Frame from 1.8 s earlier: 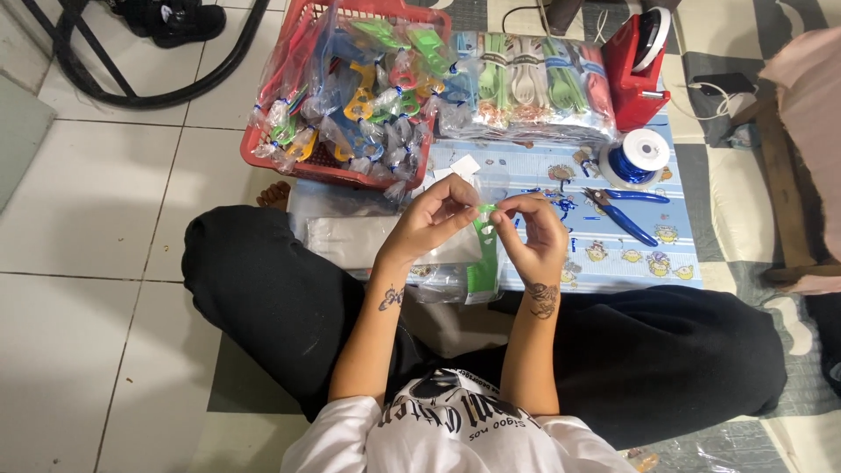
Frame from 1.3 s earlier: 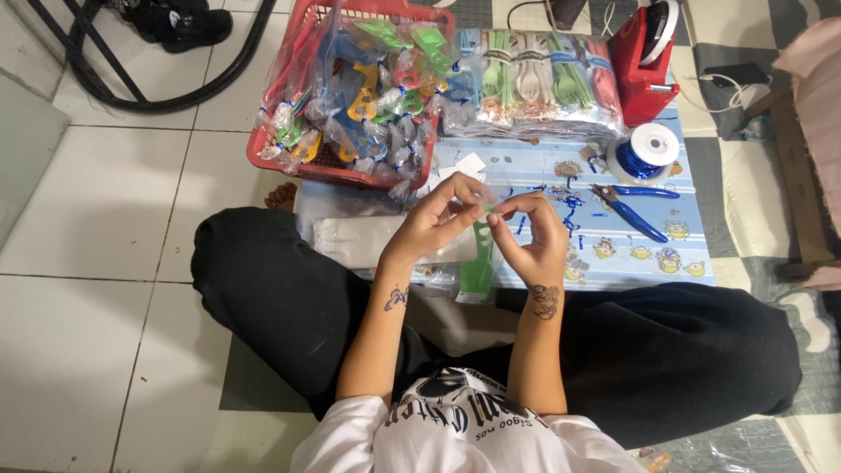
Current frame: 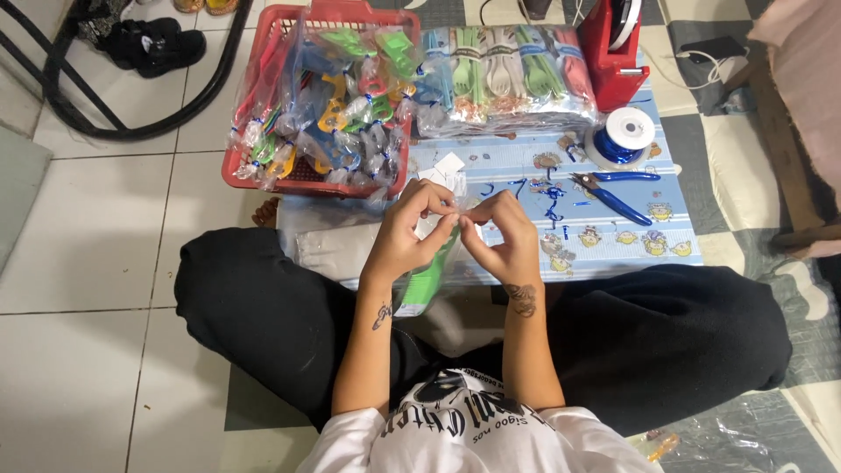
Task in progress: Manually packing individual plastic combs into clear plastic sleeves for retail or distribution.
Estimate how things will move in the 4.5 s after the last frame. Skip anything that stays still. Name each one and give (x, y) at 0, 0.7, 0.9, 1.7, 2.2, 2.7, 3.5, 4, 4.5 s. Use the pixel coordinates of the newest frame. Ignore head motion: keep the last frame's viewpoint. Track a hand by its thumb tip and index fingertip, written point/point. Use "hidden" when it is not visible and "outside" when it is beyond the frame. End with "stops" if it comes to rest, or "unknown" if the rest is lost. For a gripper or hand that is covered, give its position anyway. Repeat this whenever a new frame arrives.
green comb in clear plastic sleeve: (426, 273) (417, 274) (428, 282) (435, 284) (428, 281) (426, 280) (435, 276) (442, 279) (446, 280)
blue metallic twist tie: hidden hidden hidden hidden hidden (542, 188) (519, 185) (480, 253) (481, 244)
left hand: (456, 217)/(448, 220) (454, 223)/(455, 221) (464, 242)/(464, 239) (462, 249)/(458, 248) (448, 244)/(438, 246) (449, 239)/(440, 242) (456, 237)/(446, 239) (468, 246)/(457, 244) (477, 246)/(467, 241)
right hand: (461, 216)/(466, 218) (462, 224)/(466, 226) (476, 238)/(480, 209) (472, 238)/(478, 242) (548, 215)/(553, 201) (550, 199)/(552, 187) (524, 193)/(527, 187) (490, 256)/(500, 245) (490, 242)/(496, 232)

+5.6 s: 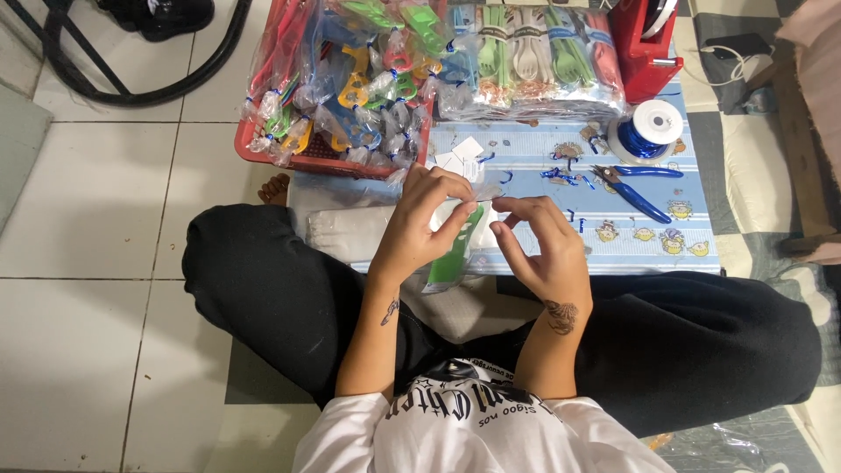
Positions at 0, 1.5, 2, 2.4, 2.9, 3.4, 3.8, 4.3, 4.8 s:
green comb in clear plastic sleeve: (451, 255) (445, 264) (445, 270) (444, 265) (439, 257) (440, 235) (444, 244) (435, 261) (440, 266)
blue metallic twist tie: (478, 202) (483, 218) (484, 231) (481, 227) (476, 229) (482, 221) (486, 215) (489, 220) (492, 225)
left hand: (472, 202)/(470, 205) (479, 214)/(472, 219) (483, 228)/(486, 225) (478, 222)/(477, 219) (473, 217)/(463, 221) (475, 214)/(472, 219) (476, 219)/(482, 217) (473, 213)/(479, 215) (482, 229)/(492, 222)
right hand: (495, 223)/(497, 208) (481, 221)/(482, 204) (482, 230)/(488, 218) (484, 230)/(486, 221) (479, 227)/(480, 216) (484, 212)/(482, 207) (499, 210)/(526, 170) (492, 214)/(484, 219) (499, 232)/(503, 242)

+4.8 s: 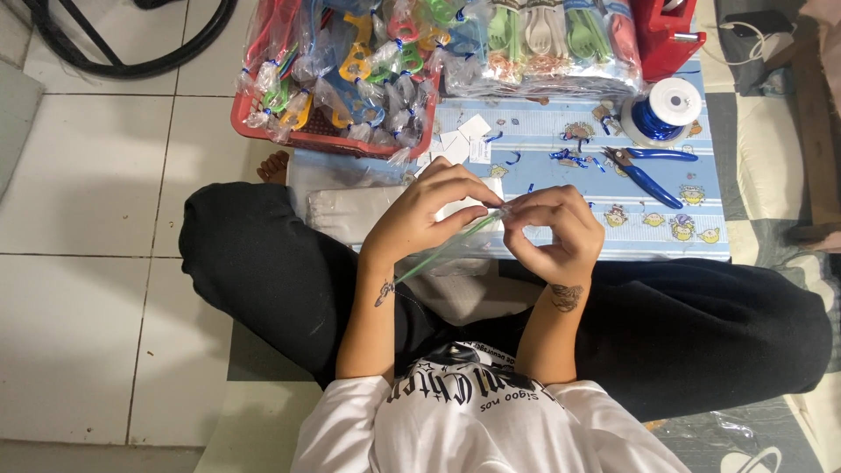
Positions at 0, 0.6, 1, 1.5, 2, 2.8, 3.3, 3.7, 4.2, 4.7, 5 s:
green comb in clear plastic sleeve: (444, 250) (440, 252) (441, 256) (440, 256) (441, 260) (394, 244) (400, 246) (496, 290) (506, 285) (485, 264) (479, 255)
blue metallic twist tie: (499, 208) (504, 214) (502, 222) (491, 203) (493, 201) (494, 212) (507, 228) (551, 245) (553, 218) stops
left hand: (489, 211)/(500, 204) (494, 214)/(507, 217) (496, 217)/(498, 224) (490, 207)/(486, 220) (490, 207)/(487, 221) (482, 216)/(486, 216) (503, 231)/(501, 231) (549, 251)/(544, 259) (550, 230)/(549, 238) (540, 226)/(534, 222) (537, 234)/(536, 228)
right hand: (507, 214)/(511, 225) (510, 217)/(514, 227) (511, 223)/(515, 225) (502, 211)/(500, 210) (503, 213)/(505, 208) (495, 209)/(498, 209) (510, 228)/(514, 219) (574, 252)/(567, 251) (589, 241)/(565, 214) (552, 226)/(562, 221) (544, 240)/(554, 227)

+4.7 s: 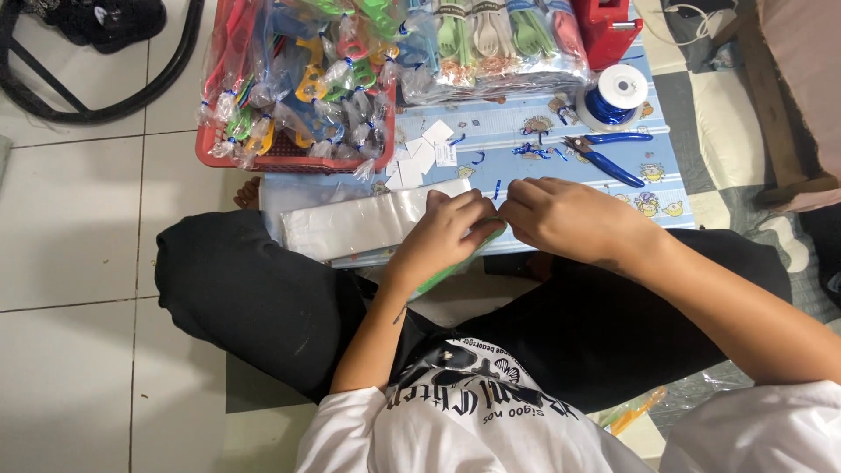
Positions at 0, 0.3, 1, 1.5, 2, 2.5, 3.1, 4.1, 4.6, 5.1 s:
green comb in clear plastic sleeve: (453, 267) (445, 260) (426, 242) (423, 244) (411, 235) (421, 249) (469, 296) (473, 312) (471, 301) (459, 287)
blue metallic twist tie: (506, 216) (505, 216) (504, 216) (504, 213) (508, 220) (517, 235) (525, 252) (518, 238) (517, 222) hidden
left hand: (500, 225)/(494, 222) (500, 232)/(498, 227) (485, 224)/(485, 213) (483, 227)/(493, 218) (477, 235)/(493, 229) (492, 240)/(499, 237) (495, 265)/(503, 262) (508, 252)/(525, 259) (504, 240)/(513, 249) (488, 241)/(505, 209)
right hand: (510, 223)/(519, 217) (506, 237)/(514, 224) (508, 222)/(517, 211) (510, 234)/(509, 203) (515, 236)/(507, 217) (522, 248)/(506, 232) (540, 258)/(518, 247) (534, 243)/(513, 232) (532, 232)/(515, 213) (535, 222)/(514, 203)

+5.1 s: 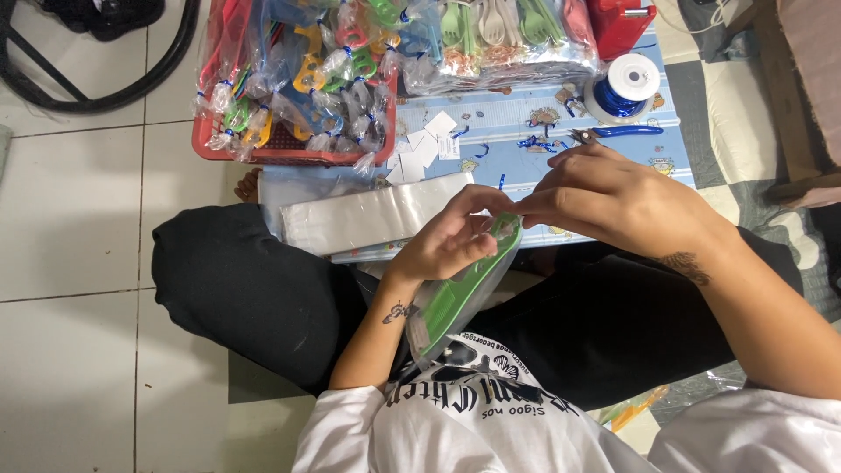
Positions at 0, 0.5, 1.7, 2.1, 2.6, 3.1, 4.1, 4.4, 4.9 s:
green comb in clear plastic sleeve: (460, 289) (454, 291) (458, 288) (470, 282) (424, 239) (383, 207) (451, 280) (453, 298) (428, 318)
blue metallic twist tie: hidden hidden (514, 203) (521, 213) (522, 234) (520, 225) (516, 202) (510, 210) hidden
left hand: (491, 241)/(509, 208) (496, 228)/(509, 203) (500, 231)/(511, 204) (507, 233)/(514, 215) (477, 229)/(514, 234) (488, 215)/(533, 223) (494, 207)/(504, 225) (496, 213)/(506, 233) (501, 247)/(520, 263)
right hand: (540, 223)/(518, 203) (547, 211)/(524, 203) (538, 212)/(530, 201) (536, 218)/(533, 210) (532, 237)/(524, 227) (546, 231)/(530, 220) (519, 207)/(513, 192) (520, 206)/(513, 198) (550, 245)/(521, 242)

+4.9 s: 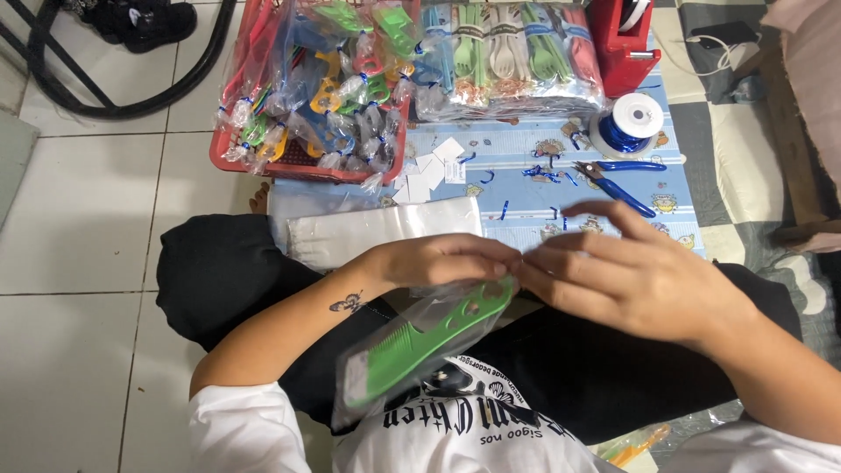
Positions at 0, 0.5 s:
left hand: (503, 274)/(521, 290) (514, 326)/(503, 324)
right hand: (551, 275)/(522, 270) (539, 319)/(522, 298)

